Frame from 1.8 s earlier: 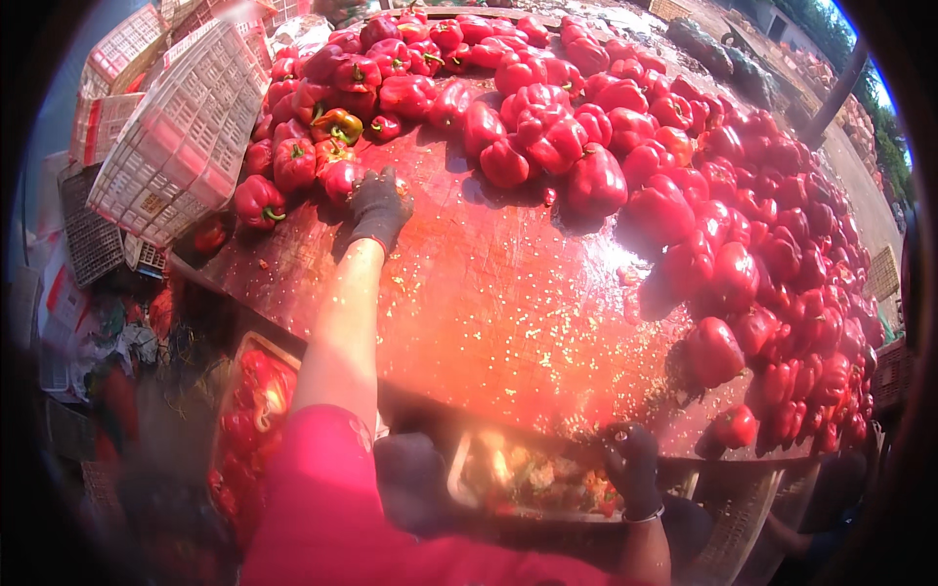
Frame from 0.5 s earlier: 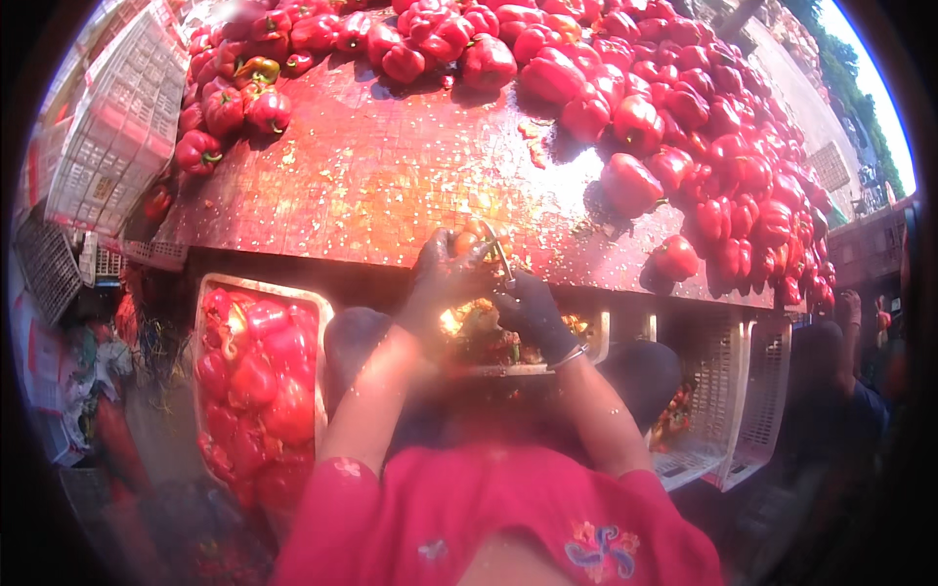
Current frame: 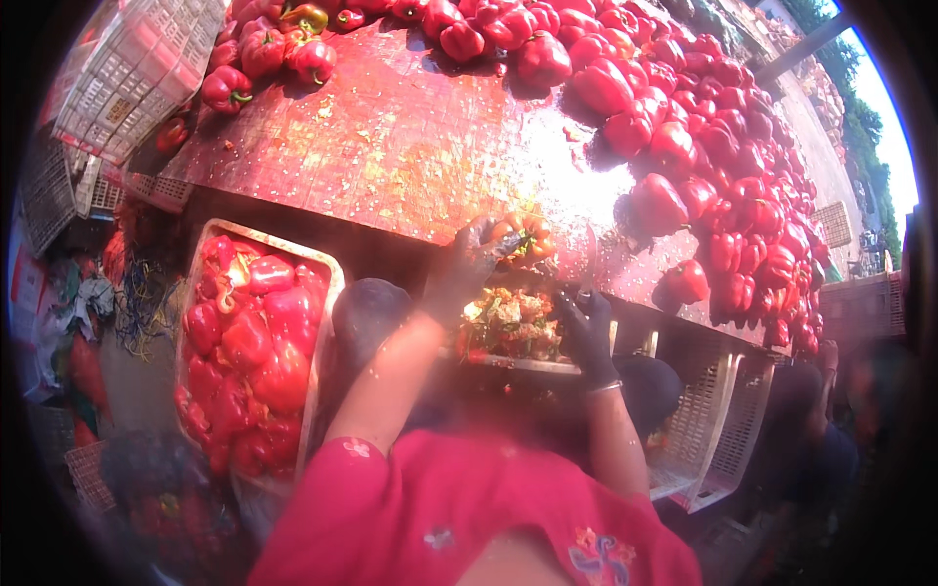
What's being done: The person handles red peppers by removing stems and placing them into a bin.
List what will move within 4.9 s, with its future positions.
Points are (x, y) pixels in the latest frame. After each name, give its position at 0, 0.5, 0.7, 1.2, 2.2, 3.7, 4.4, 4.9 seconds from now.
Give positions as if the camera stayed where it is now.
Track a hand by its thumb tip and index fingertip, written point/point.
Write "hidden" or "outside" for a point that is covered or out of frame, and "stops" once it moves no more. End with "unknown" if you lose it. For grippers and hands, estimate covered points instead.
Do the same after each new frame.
small curved knife: (551, 240) (580, 230) (564, 226) (517, 215) (512, 215) (582, 192) (555, 246) (556, 246)
small orange-green pepper: (522, 239) (526, 269) (514, 257) (533, 230) (497, 228) (301, 213) (273, 367) (265, 380)
left hand: (521, 235)/(520, 230) (511, 248)/(522, 252) (492, 229)/(513, 231) (515, 236)/(518, 214) (462, 194)/(487, 205) (308, 214)/(294, 211) (243, 340)/(248, 330) (227, 341)/(216, 335)
right hand: (556, 299)/(557, 292) (546, 275)/(536, 263) (551, 270)/(538, 262) (525, 249)/(533, 223) (535, 247)/(540, 222) (536, 230)/(539, 218) (528, 269)/(521, 269) (532, 276)/(523, 276)

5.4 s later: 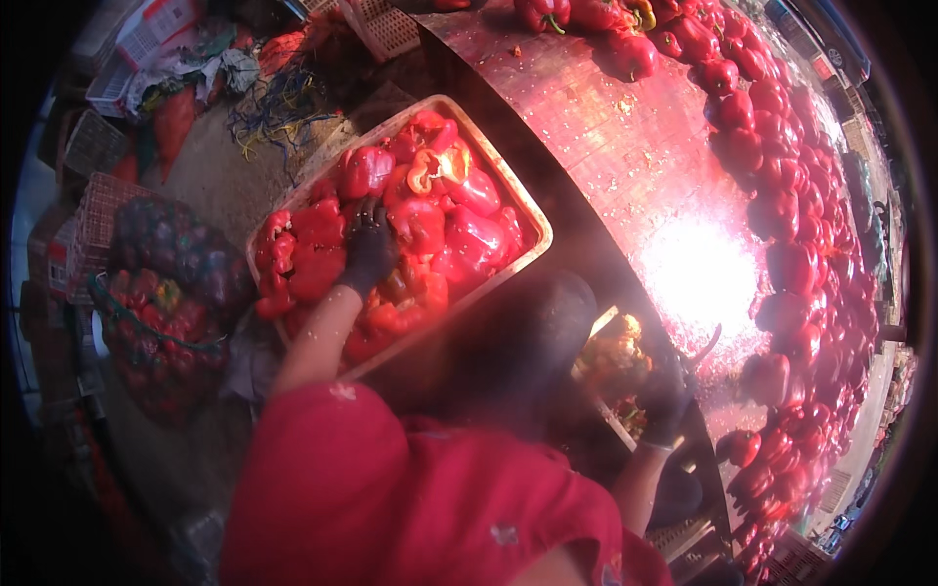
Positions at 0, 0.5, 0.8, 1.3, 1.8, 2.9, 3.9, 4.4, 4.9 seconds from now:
small curved knife: (705, 349) (707, 359) (704, 362) (706, 361) (705, 367) (710, 364) (745, 359) (741, 374) (730, 349)
large red bell pepper: (739, 149) (739, 149) (739, 149) (739, 149) (739, 149) (739, 149) (739, 149) (734, 175) (649, 262)
left hand: (390, 233)/(381, 208) (381, 231)/(371, 211) (412, 293)/(401, 261) (376, 233)/(366, 211) (416, 245)/(392, 202) (383, 172)/(364, 145) (572, 201)/(586, 159) (774, 228)/(776, 191) (720, 346)/(741, 286)
right hand: (671, 355)/(666, 350) (671, 366)/(667, 361) (671, 370)/(667, 366) (670, 369)/(668, 362) (668, 370)/(668, 362) (674, 374)/(678, 367) (717, 367)/(726, 364) (710, 379)/(717, 376) (712, 357)/(707, 347)

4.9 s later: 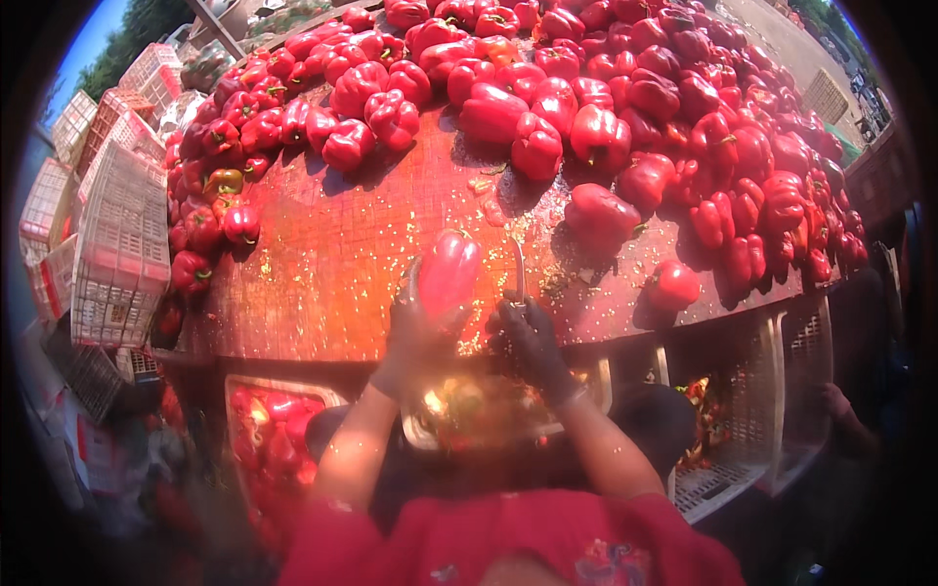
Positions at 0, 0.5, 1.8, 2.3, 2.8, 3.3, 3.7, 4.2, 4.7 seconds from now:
small curved knife: (519, 272) (523, 291) (522, 330) (485, 326) (444, 321) hidden hidden hidden hidden
large red bell pepper: (447, 272) (459, 329) (477, 351) (458, 351) (417, 340) (415, 331) (411, 347) (431, 333) (431, 338)
left hand: (476, 310)/(429, 249) (485, 339)/(479, 290) (491, 372)/(459, 318) (479, 360)/(446, 314) (431, 339)/(408, 312) (420, 334)/(404, 318) (411, 348)/(404, 328) (428, 334)/(406, 300) (413, 370)/(418, 332)
right hand: (502, 309)/(500, 301) (511, 325)/(514, 314) (507, 348)/(521, 311) (541, 319)/(557, 313) (451, 359)/(458, 375) (439, 371)/(465, 355) (438, 329)/(460, 325) (455, 341)/(467, 319) (478, 286)/(497, 271)

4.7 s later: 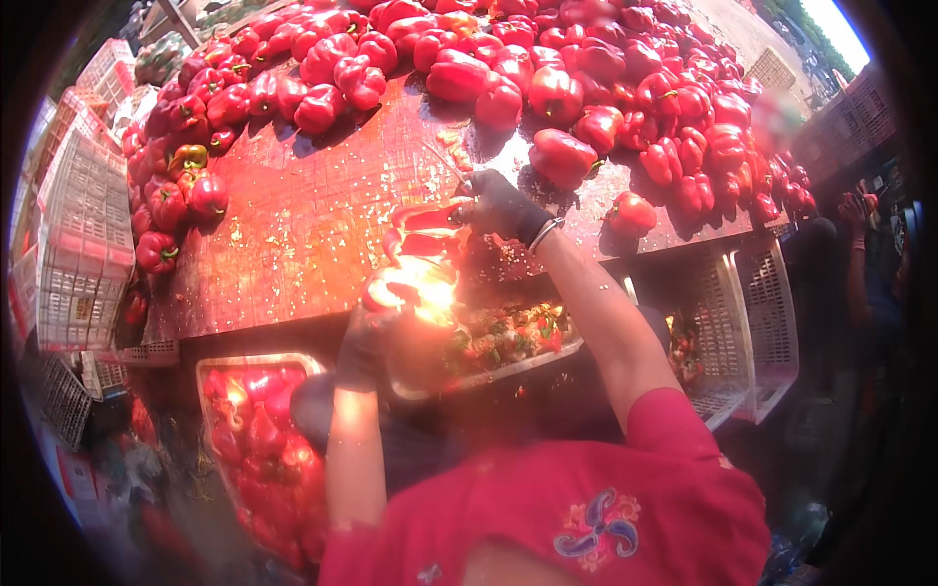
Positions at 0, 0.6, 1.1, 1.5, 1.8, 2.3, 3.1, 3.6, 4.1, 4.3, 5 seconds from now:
small curved knife: hidden (405, 188) (452, 189) (484, 190) (511, 192) (498, 202) hidden hidden hidden (286, 326) (372, 294)
large red bell pepper: (416, 267) (371, 270) (396, 260) (387, 260) (369, 256) (424, 235) (218, 459) (268, 472) (261, 480) (256, 501) (264, 473)
left hand: (397, 310)/(396, 276) (355, 265)/(365, 251) (358, 262)/(366, 248) (362, 267)/(361, 252) (369, 268)/(355, 253) (410, 261)/(359, 244) (243, 465)/(215, 466) (279, 451)/(255, 450) (268, 453)/(246, 453) (278, 451)/(267, 431) (267, 448)/(234, 446)
right hand: (452, 223)/(469, 207) (397, 228)/(407, 235) (407, 264)/(415, 236) (431, 227)/(455, 220) (493, 240)/(506, 238) (455, 264)/(457, 251) (508, 201)/(513, 186) (491, 260)/(495, 240) (455, 267)/(457, 240) (319, 383)/(316, 364) (372, 323)/(369, 317)

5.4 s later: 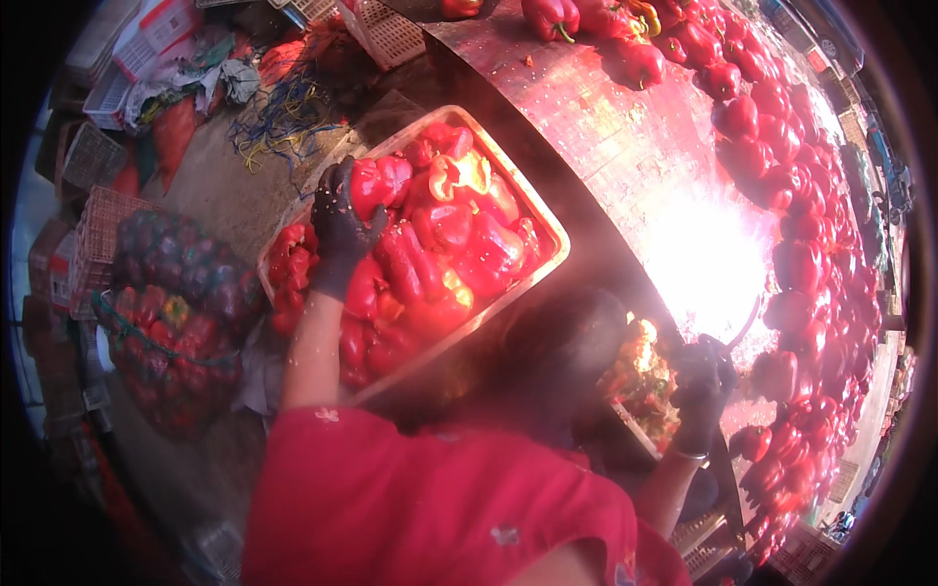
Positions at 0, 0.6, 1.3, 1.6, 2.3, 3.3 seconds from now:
small curved knife: (744, 328) (757, 345) (769, 361) (757, 356) (758, 366) (705, 362)
long red bell pepper: (797, 264) (797, 264) (797, 264) (797, 264) (807, 270) (714, 326)
left hand: (390, 213)/(363, 169) (397, 198)/(392, 172) (632, 195)/(643, 163) (772, 250)/(777, 220) (813, 269)/(807, 254) (718, 336)/(726, 292)
right hand: (700, 351)/(702, 338) (683, 366)/(689, 373) (742, 389)/(758, 383) (740, 381)/(743, 372) (739, 390)/(742, 384) (673, 387)/(664, 389)

